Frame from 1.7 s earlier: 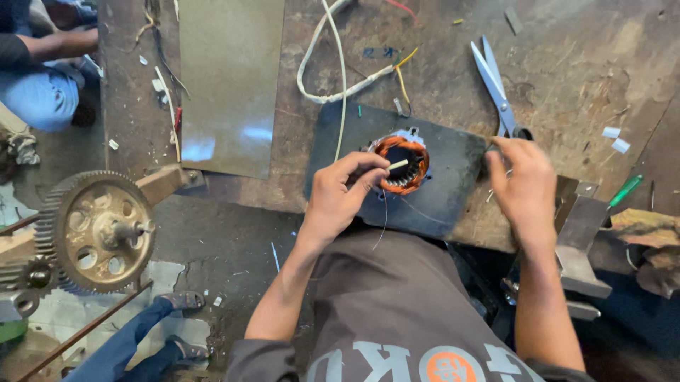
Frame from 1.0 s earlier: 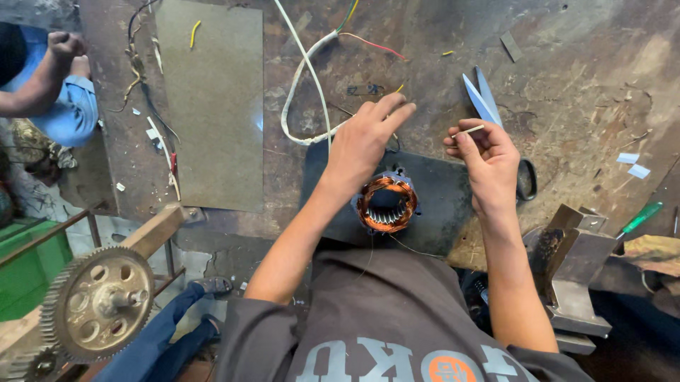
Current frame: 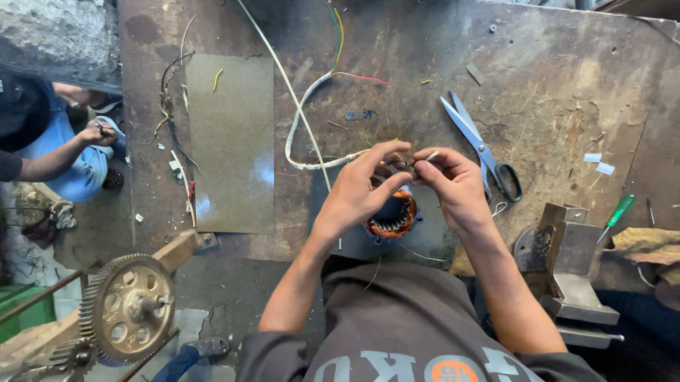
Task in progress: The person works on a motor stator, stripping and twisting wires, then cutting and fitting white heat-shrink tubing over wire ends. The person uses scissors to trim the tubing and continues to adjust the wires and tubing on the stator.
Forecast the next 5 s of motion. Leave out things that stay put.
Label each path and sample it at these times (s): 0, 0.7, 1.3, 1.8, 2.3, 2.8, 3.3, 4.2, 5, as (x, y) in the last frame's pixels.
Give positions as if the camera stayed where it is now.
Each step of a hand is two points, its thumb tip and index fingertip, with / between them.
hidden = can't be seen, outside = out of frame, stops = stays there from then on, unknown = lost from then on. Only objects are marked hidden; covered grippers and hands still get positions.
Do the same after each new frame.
black-handled scissors: (482, 150) (482, 150) (482, 150) (482, 150) (482, 150) (482, 150) (482, 150) (478, 148) (417, 209)
short white tubing piece: (430, 157) (434, 178) (438, 196) (419, 186) (420, 185) (417, 184) (410, 185) hidden hidden
white cable with colored wires: (289, 149) (287, 151) (285, 147) (285, 145) (288, 143) (290, 141) (295, 143) (294, 148) (308, 141)
left hand: (404, 174)/(402, 150) (390, 187)/(388, 182) (390, 197)/(386, 180) (388, 197)/(388, 179) (388, 196)/(388, 177) (391, 190)/(393, 173) (380, 183)/(379, 172) (380, 183)/(374, 178) (384, 191)/(381, 182)
right hand: (424, 168)/(420, 156) (418, 193)/(421, 179) (443, 197)/(442, 184) (420, 191)/(418, 178) (418, 191)/(419, 175) (420, 189)/(422, 176) (420, 187)/(418, 179) (480, 195)/(498, 169) (394, 261)/(417, 218)

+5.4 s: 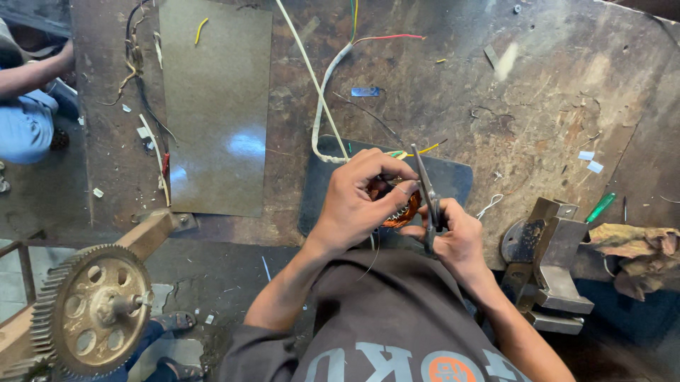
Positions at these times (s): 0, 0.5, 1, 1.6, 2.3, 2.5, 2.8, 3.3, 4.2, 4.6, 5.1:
black-handled scissors: (429, 195) (518, 134) (523, 167) stops
short white tubing piece: hidden (384, 188) (403, 229) (475, 283) (560, 347) (530, 317) (546, 297) (544, 291) (502, 273) (473, 261) (415, 234)
white cable with colored wires: (316, 129) (286, 142) (306, 152) (299, 127) stops
left hand: (410, 186)/(408, 176) (384, 195)/(381, 184) (396, 240)/(393, 221) (408, 280)/(433, 255) (504, 286)/(508, 277) (524, 283)/(527, 273) (536, 289)/(541, 280) (534, 289)/(544, 282) (481, 280)/(488, 260) (451, 268)/(475, 239) (351, 231)/(361, 213)
right hand: (403, 233)/(427, 207) (500, 180)/(529, 169) (421, 240)/(423, 227) (433, 264)/(429, 256) (546, 341)/(555, 337) (525, 317)/(533, 308) (541, 296)/(548, 288) (536, 291)/(546, 284) (494, 278)/(502, 267) (466, 265)/(470, 253) (409, 240)/(420, 226)

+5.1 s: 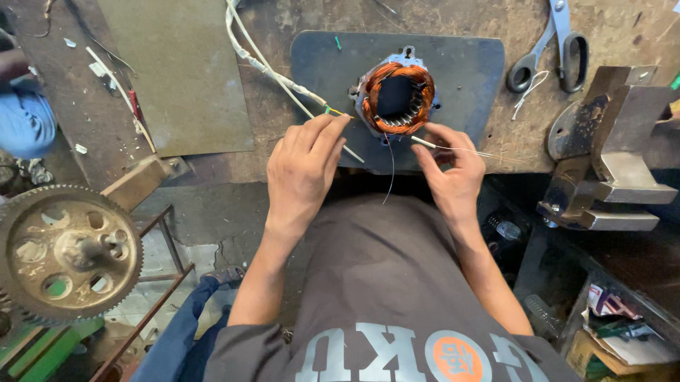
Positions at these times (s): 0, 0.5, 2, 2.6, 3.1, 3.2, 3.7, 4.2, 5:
short white tubing piece: (424, 142) (394, 151) (420, 145) (419, 146) (421, 148) (426, 148) (429, 149) (435, 143) (427, 141)
white cable with colored wires: (232, 32) (232, 32) (232, 32) (231, 55) (259, 46) (276, 48) (301, 40) (306, 43) (296, 48)
left hand: (340, 145)/(344, 117) (297, 141)/(295, 118) (278, 133)/(284, 107) (303, 162)/(316, 147) (398, 169)/(397, 156) (416, 160)/(415, 148) (432, 153)/(428, 144) (437, 150)/(433, 137) (429, 146)/(428, 139)
right hand: (418, 151)/(429, 131) (410, 166)/(412, 155) (431, 158)/(434, 153) (433, 157)/(433, 155) (439, 166)/(432, 163) (443, 165)/(435, 162) (441, 164)/(438, 162) (441, 162)/(440, 160) (436, 153)/(438, 144)

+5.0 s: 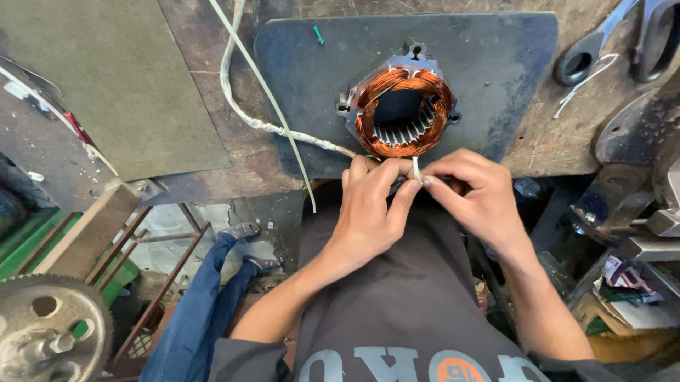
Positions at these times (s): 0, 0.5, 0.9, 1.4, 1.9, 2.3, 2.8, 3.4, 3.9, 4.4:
short white tubing piece: (416, 170) (414, 162) (414, 163) (410, 167) (409, 162) stops
right hand: (428, 179)/(430, 169) (419, 183)/(422, 173) (424, 196)/(424, 186) (417, 179)/(420, 170) (424, 199)/(424, 191) (418, 179)/(421, 169) (418, 175)/(419, 165) (423, 192)/(425, 183) (424, 182)/(426, 171) (418, 180)/(420, 169)

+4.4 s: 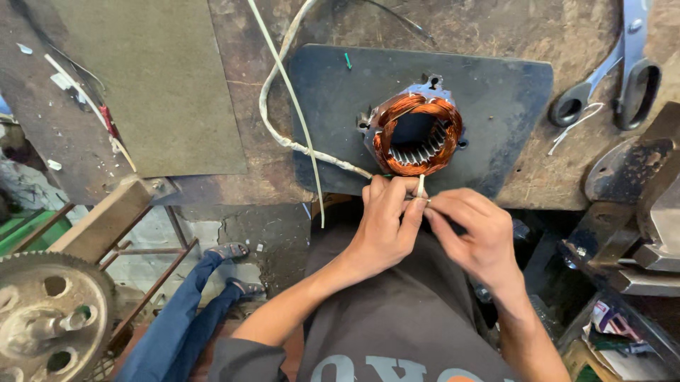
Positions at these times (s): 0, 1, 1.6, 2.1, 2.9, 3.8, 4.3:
black-handled scissors: (633, 32) (633, 32) (633, 32) (633, 32) (633, 32) (645, 134) (459, 274)
right hand: (433, 202)/(436, 192) (431, 199)/(434, 191) (435, 198)/(435, 194) (435, 199)/(439, 190) (434, 202)/(434, 184) (592, 153)/(609, 109) (441, 364)/(434, 291)

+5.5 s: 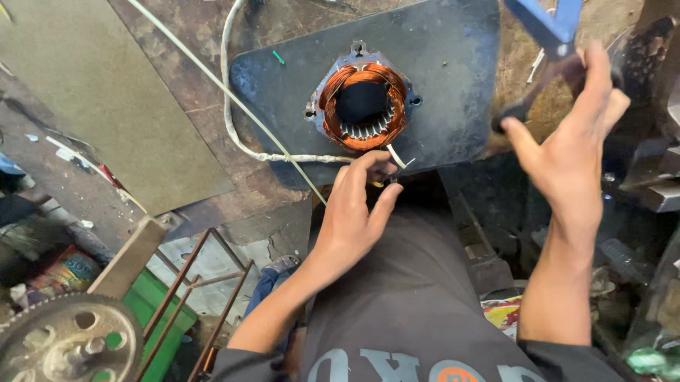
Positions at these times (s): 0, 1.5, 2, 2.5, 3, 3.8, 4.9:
black-handled scissors: (560, 50) (539, 22) stops
short white tubing piece: (395, 156) (389, 166) (386, 166) (378, 159) hidden hidden (351, 189)
white cable with colored wires: (228, 120) (236, 137) (230, 141) (229, 139) (228, 144) (222, 153) (234, 145)
left hand: (398, 191)/(387, 159) (390, 182)/(389, 174) (389, 182)/(387, 172) (368, 190)/(357, 173) (360, 187)/(355, 174) (370, 188)/(343, 164) (363, 181)/(347, 165)
right hand: (504, 133)/(589, 68) (410, 184)/(409, 176) (413, 174)/(411, 166) (406, 177)/(364, 169) (380, 186)/(363, 171) (382, 177)/(367, 169) (378, 176)/(364, 167)

